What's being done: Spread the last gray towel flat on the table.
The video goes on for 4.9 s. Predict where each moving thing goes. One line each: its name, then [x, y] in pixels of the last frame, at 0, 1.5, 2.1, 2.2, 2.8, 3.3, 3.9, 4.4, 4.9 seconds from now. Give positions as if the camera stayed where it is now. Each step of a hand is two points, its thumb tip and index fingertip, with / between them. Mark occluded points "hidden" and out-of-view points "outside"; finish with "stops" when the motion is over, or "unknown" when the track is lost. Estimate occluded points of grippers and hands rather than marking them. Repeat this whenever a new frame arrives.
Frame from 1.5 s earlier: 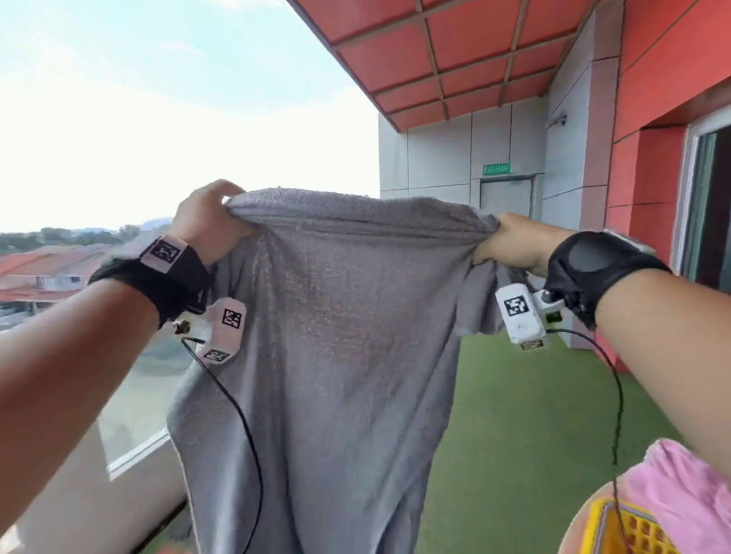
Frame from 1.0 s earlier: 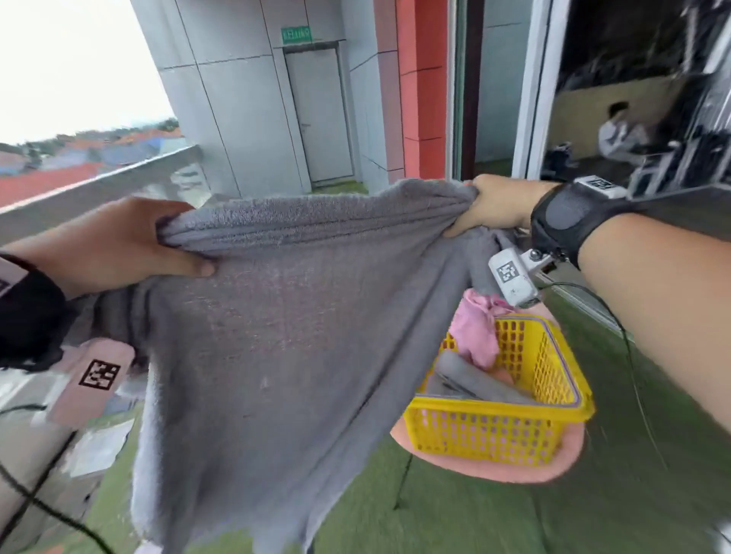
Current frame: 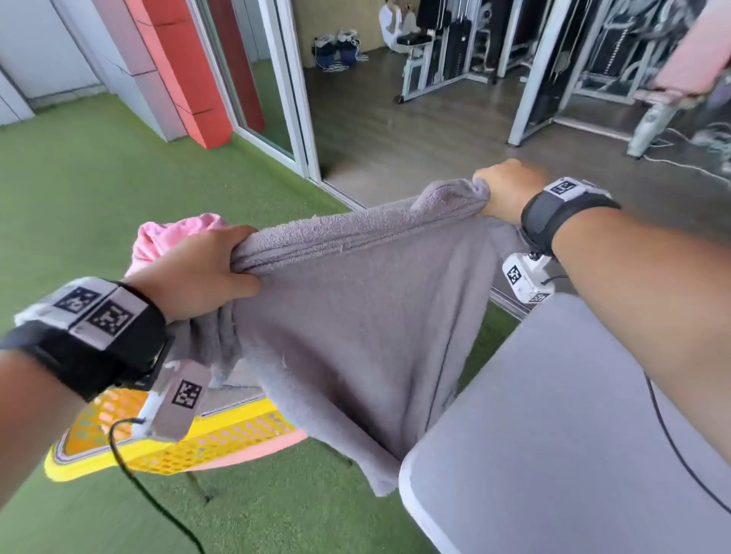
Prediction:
large gray towel: [360, 314] [604, 341] outside outside outside outside outside outside outside
left hand: [262, 287]/[264, 258] [595, 449]/[558, 420] outside outside outside unknown
right hand: [490, 206]/[495, 210] [715, 298]/[723, 281] outside outside outside outside outside outside outside

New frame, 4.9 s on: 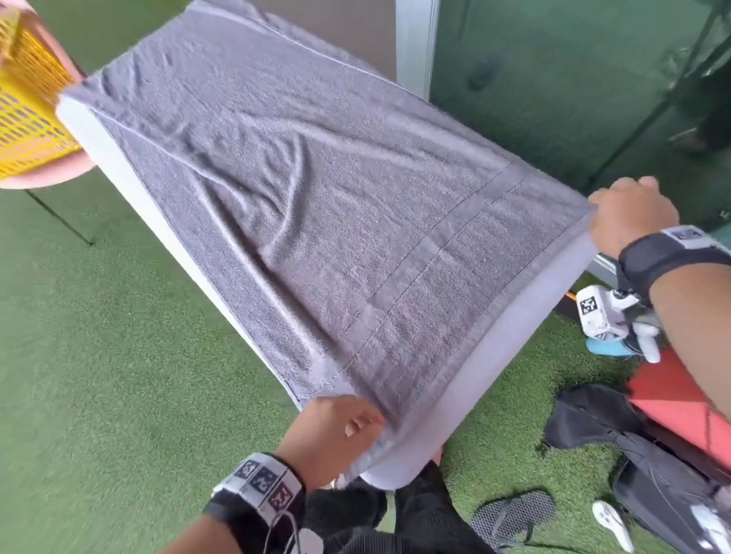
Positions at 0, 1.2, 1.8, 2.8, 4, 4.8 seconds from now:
large gray towel: [320, 194] [273, 150] [251, 148] [197, 114] [288, 159] [286, 150]
left hand: [375, 423]/[383, 425] [114, 126]/[106, 123] [55, 172]/[60, 180] [41, 100]/[28, 99] [206, 5]/[216, 2] outside
right hand: [605, 220]/[598, 217] [174, 223]/[175, 221] [148, 235]/[149, 238] [78, 136]/[84, 134] [321, 55]/[326, 53] [323, 27]/[335, 28]

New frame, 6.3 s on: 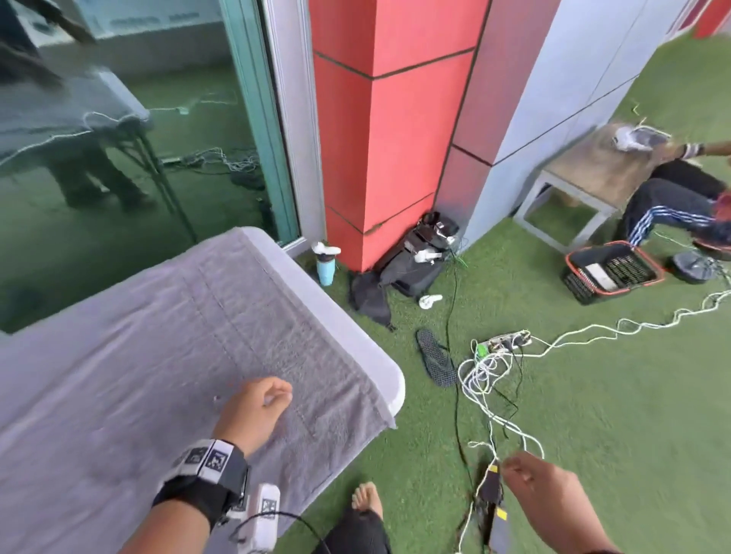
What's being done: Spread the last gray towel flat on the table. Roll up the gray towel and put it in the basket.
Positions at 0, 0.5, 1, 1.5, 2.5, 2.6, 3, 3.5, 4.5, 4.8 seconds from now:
large gray towel: [148, 400] [148, 400] [87, 458] [72, 450] [118, 402] [117, 403] [104, 421] [102, 425] [96, 431] [119, 416]
left hand: [289, 398]/[291, 397] [321, 331]/[308, 333] [332, 339]/[322, 344] [325, 324]/[318, 338] [392, 358]/[390, 352] [388, 358]/[388, 355] [352, 372]/[346, 377] [384, 392]/[371, 396] [376, 385]/[370, 394] [378, 375]/[385, 381]
right hand: [504, 478]/[497, 479] [394, 271]/[398, 280] [309, 245]/[309, 249] [259, 232]/[246, 242] [245, 226]/[252, 223] [240, 226]/[249, 219] [234, 237]/[235, 240] [244, 238]/[243, 240] [244, 239]/[237, 243] [240, 239]/[248, 237]

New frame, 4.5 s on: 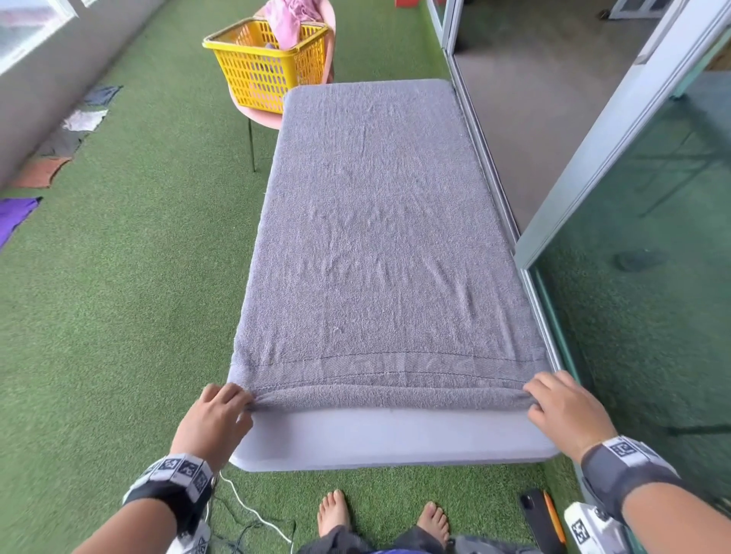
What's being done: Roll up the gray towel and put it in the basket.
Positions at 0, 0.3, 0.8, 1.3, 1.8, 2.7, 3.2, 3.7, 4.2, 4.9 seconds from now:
large gray towel: [379, 238] [379, 248] [379, 245] [377, 249] stops
left hand: [248, 424]/[248, 411] [242, 425]/[239, 432] [244, 445]/[250, 417] [251, 427]/[248, 425] [252, 444]/[252, 429] [255, 442]/[256, 435] [259, 420]/[258, 415] [257, 426]/[254, 429] [254, 416]/[260, 404] [262, 414]/[253, 418]
right hand: [541, 421]/[534, 407] [531, 410]/[535, 423] [534, 425]/[523, 404] [525, 400]/[525, 408] [528, 427]/[527, 428] [528, 430]/[527, 428] [529, 404]/[524, 404] [520, 409]/[527, 425] [531, 415]/[519, 407] [520, 399]/[518, 407]

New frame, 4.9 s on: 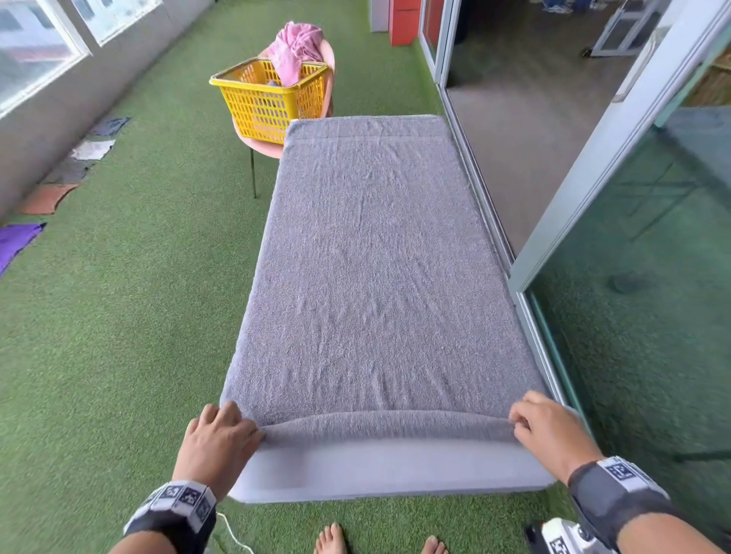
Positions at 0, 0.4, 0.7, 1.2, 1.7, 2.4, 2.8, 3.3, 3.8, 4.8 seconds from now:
large gray towel: [375, 280] [376, 280] [375, 289] [377, 284] [374, 289] [376, 293] [377, 293] [376, 297] [379, 305] [378, 312]
left hand: [259, 442]/[250, 446] [250, 458]/[256, 436] [249, 465]/[247, 468] [250, 455]/[260, 430] [252, 436]/[252, 431] [264, 433]/[255, 436] [265, 458]/[267, 432] [260, 425]/[261, 418] [268, 433]/[261, 441] [267, 435]/[258, 446]
right hand: [517, 425]/[516, 433] [533, 470]/[517, 438] [514, 440]/[527, 457] [527, 444]/[510, 426] [519, 418]/[516, 424] [516, 414]/[516, 420] [514, 439]/[506, 429] [515, 412]/[507, 413] [505, 423]/[511, 430] [506, 406]/[507, 426]

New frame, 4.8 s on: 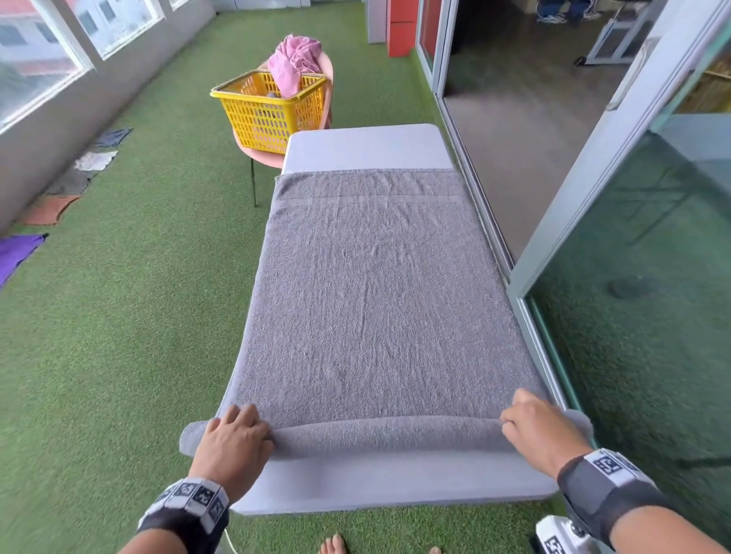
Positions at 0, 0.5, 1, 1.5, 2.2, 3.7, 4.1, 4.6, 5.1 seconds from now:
large gray towel: [377, 320] [378, 316] [379, 324] [377, 328] [379, 327] [381, 344] [380, 339] [381, 355] [381, 345]
left hand: [266, 445]/[258, 457] [269, 453]/[270, 441] [267, 435]/[269, 423] [271, 444]/[266, 453] [272, 465]/[277, 431] [280, 432]/[277, 426] [283, 451]/[284, 417] [283, 429]/[271, 442] [285, 435]/[286, 416]
right hand: [505, 414]/[507, 434] [510, 430]/[506, 427] [513, 407]/[507, 410] [505, 425]/[504, 428] [507, 433]/[496, 415] [505, 413]/[505, 418] [503, 434]/[491, 405] [501, 421]/[513, 441] [502, 431]/[491, 408]

